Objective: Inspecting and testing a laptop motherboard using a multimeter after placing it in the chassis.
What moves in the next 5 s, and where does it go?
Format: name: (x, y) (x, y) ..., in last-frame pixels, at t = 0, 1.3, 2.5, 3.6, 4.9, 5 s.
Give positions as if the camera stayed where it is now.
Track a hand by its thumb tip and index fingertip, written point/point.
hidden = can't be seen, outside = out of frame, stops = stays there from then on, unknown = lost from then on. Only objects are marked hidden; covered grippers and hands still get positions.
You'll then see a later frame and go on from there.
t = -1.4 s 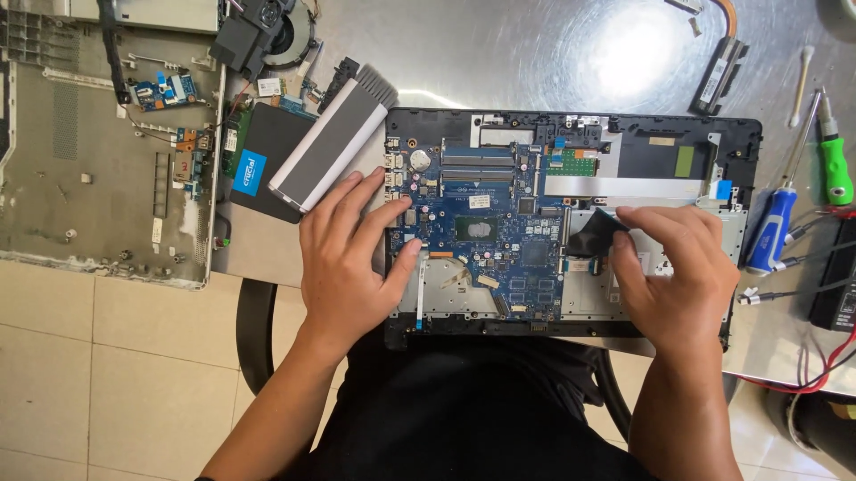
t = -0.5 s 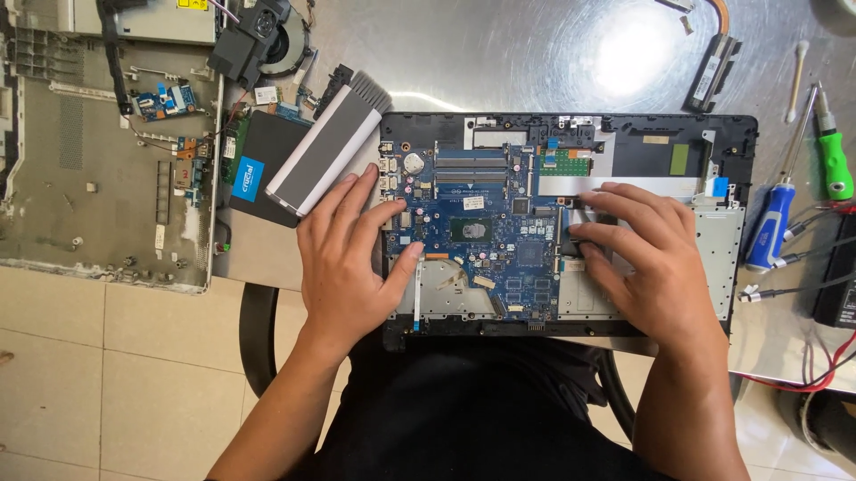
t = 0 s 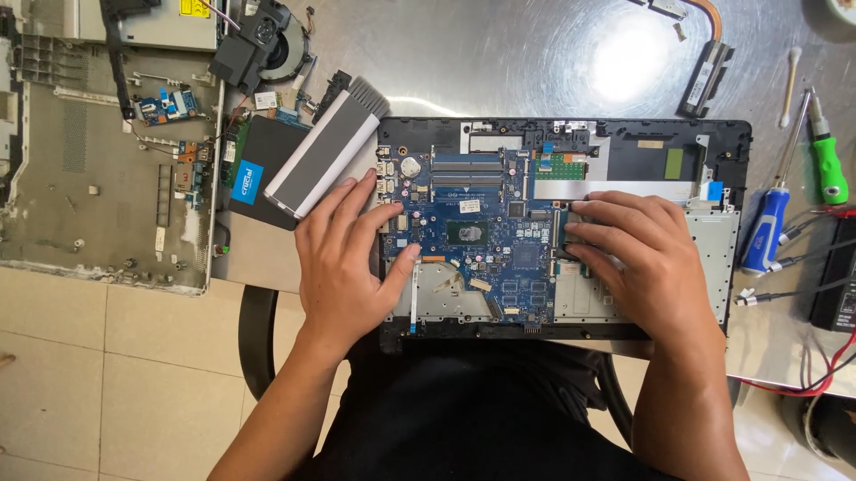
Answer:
black digital multimeter: (837, 281) (837, 281) (837, 281) (837, 281) outside outside
left hand: (414, 244)/(400, 208) (421, 242)/(400, 209) (416, 251)/(378, 215) (406, 244)/(387, 197) (437, 390)/(421, 381) (510, 428)/(501, 411)
right hand: (569, 247)/(569, 230) (564, 247)/(574, 218) (561, 255)/(560, 227) (581, 260)/(596, 218) outside outside

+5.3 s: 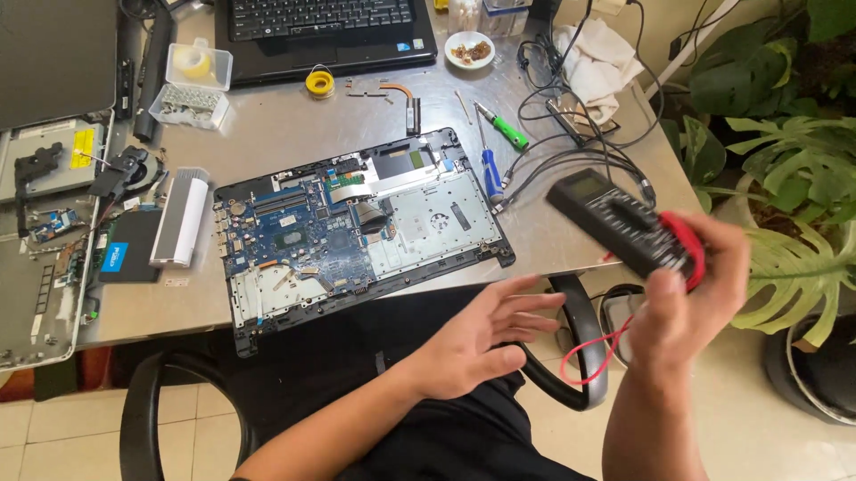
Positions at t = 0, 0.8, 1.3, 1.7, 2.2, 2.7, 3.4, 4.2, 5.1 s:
black digital multimeter: (621, 227) (433, 281) (448, 273) (461, 272) (467, 266) (471, 246) (446, 246) (297, 288) (304, 287)
red test probe with lead: (526, 193) (487, 268) (504, 261) (516, 265) (522, 259) (521, 236) (489, 230) (373, 309) (358, 322)
bundle of black USB cables: (568, 160) (565, 160) (615, 146) (771, 123) (699, 173) hidden hidden hidden hidden
left hand: (522, 355)/(540, 279) (427, 298)/(467, 282) (452, 290)/(479, 275) (463, 290)/(488, 281) (474, 279)/(493, 269) (478, 254)/(507, 259) (462, 278)/(482, 244) (324, 338)/(340, 303) (301, 331)/(325, 317)
right hand: (668, 273)/(679, 224) (596, 157)/(602, 149) (654, 126)/(651, 127) (812, 86)/(783, 97) (702, 128)/(702, 142) (667, 141)/(678, 122) unknown

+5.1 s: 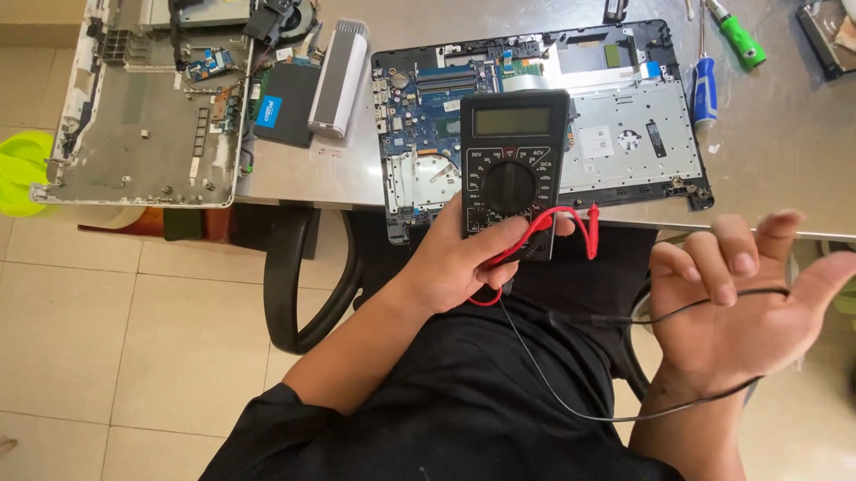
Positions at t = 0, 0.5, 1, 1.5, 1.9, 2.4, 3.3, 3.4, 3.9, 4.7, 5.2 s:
black digital multimeter: (512, 176) (525, 197) (487, 191) (550, 236) (548, 233) (574, 236) (577, 248) (571, 246) (549, 244) (534, 245) (524, 237)
red test probe with lead: (593, 230) (592, 208) (651, 212) (616, 250) hidden hidden hidden hidden hidden hidden hidden
black test probe with lead: (588, 319) (600, 284) (613, 253) hidden hidden hidden hidden hidden hidden hidden hidden
left hand: (523, 224)/(537, 215) (563, 261)/(578, 220) (509, 227)/(529, 193) (501, 248)/(557, 213) (515, 257)/(539, 206) (542, 242)/(568, 203) (545, 235)/(586, 217) (539, 234)/(579, 212) (517, 236)/(554, 211) (502, 246)/(536, 217) (486, 242)/(526, 219)
right hand: (852, 259)/(791, 226) (697, 238)/(606, 225) (723, 317)/(683, 312) (690, 293)/(660, 275) (556, 253)/(567, 227) (578, 253)/(586, 233) (579, 263)/(575, 250) (573, 262)/(569, 248) (558, 257)/(546, 248) (549, 260)/(530, 262) (525, 257)/(533, 235)

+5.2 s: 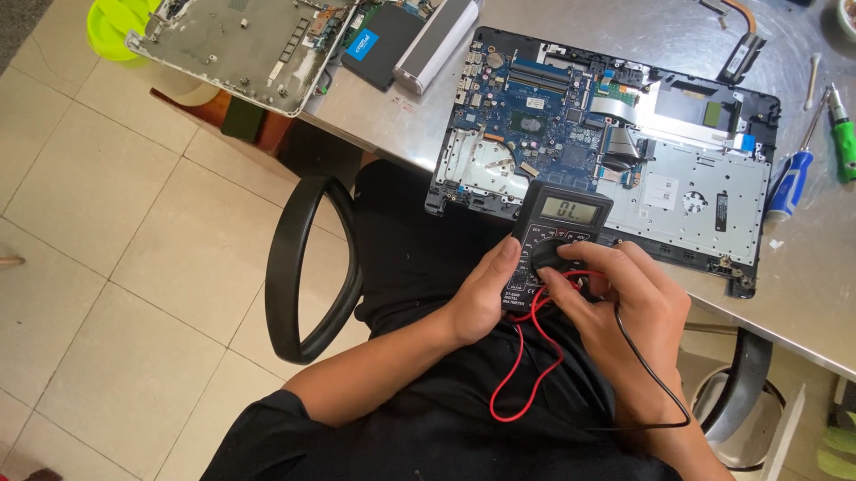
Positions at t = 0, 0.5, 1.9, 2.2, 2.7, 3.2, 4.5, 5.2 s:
black digital multimeter: (554, 247) (561, 251) (562, 247) (582, 258) (563, 250) (544, 235) (620, 233) (745, 164)
red test probe with lead: hidden hidden (652, 307) (665, 321) (640, 323) (621, 269) (687, 291) outside
black test probe with lead: hidden hidden (656, 328) (667, 335) (645, 349) (619, 225) hidden hidden
left hand: (516, 237)/(562, 232) (521, 242)/(569, 234) (515, 232)/(612, 268) (535, 238)/(626, 277) (509, 231)/(619, 273) (490, 230)/(605, 245) (583, 216)/(663, 231) (789, 171)/(728, 140)
right hand: (547, 266)/(564, 248) (550, 269)/(571, 260) outside/(781, 370) outside/(790, 410) outside/(746, 426) (777, 449)/(655, 385) (688, 253)/(692, 250) outside/(835, 228)

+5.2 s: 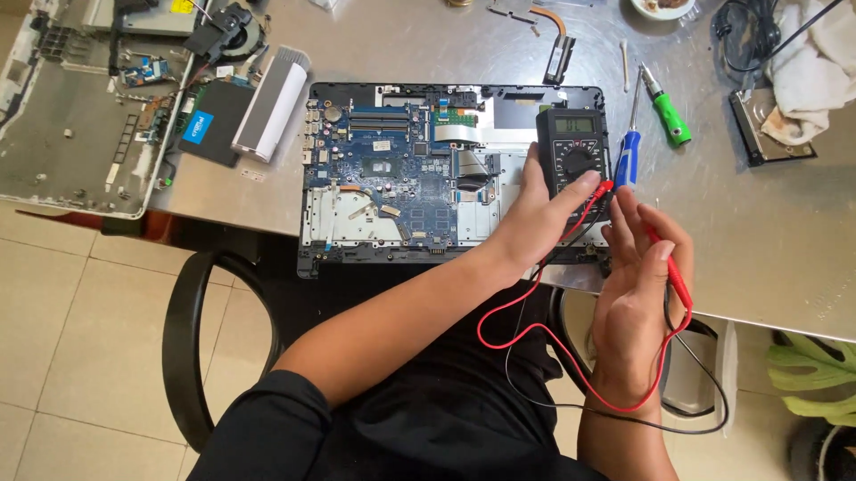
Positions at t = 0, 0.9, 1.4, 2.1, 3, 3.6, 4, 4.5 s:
red test probe with lead: (671, 271) (481, 252) (385, 217) (275, 146) (337, 182) (355, 168) (357, 159) (359, 160)
black test probe with lead: hidden hidden hidden (450, 163) (454, 170) (448, 178) (438, 182) (437, 183)
left hand: (588, 175)/(552, 147) (418, 205)/(432, 211) (365, 193)/(382, 193) (287, 149)/(278, 139) (359, 187)/(347, 174) (373, 170)/(367, 159) (375, 161)/(367, 146) (376, 163)/(368, 147)
right hand: (665, 245)/(641, 216) (437, 260)/(437, 225) (386, 237)/(377, 219) (443, 160)/(435, 157) (445, 170)/(464, 162) (443, 178)/(453, 177) (429, 183)/(439, 185) (429, 185)/(437, 184)

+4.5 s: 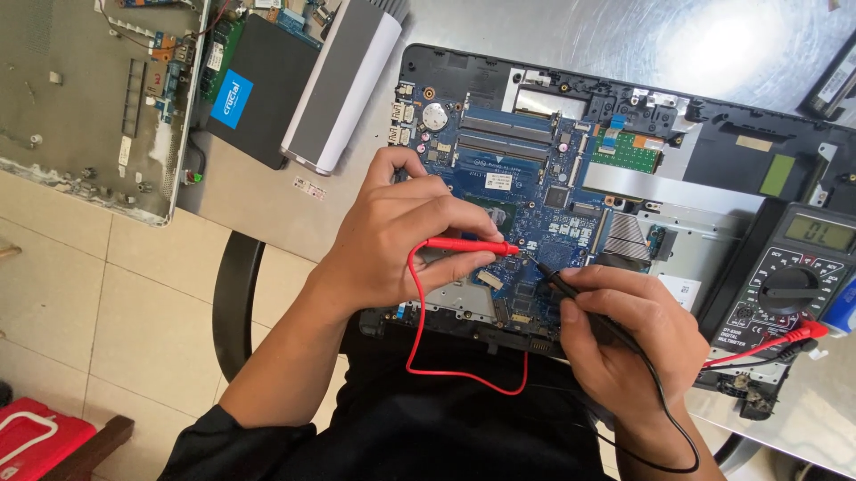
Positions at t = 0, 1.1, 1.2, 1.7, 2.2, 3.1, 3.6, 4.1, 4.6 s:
red test probe with lead: (472, 246) (473, 245) (473, 245) (473, 245) (472, 243) (483, 246) (483, 258) (492, 224) (541, 204)
black test probe with lead: (580, 299) (580, 300) (580, 300) (580, 301) (581, 299) (580, 299) (564, 306) (556, 329) (555, 326)
left hand: (498, 254)/(491, 230) (497, 252)/(493, 231) (498, 254)/(492, 232) (498, 253)/(494, 232) (496, 254)/(493, 225) (506, 256)/(504, 227) (503, 263)/(504, 238) (508, 243)/(494, 175) (543, 219)/(571, 158)
right hand: (566, 295)/(580, 303) (564, 298)/(582, 304) (563, 299)/(581, 304) (565, 296)/(580, 303) (564, 299)/(582, 303) (573, 301)/(583, 307) (557, 314)/(572, 313) (543, 323)/(565, 341) (542, 323)/(556, 340)

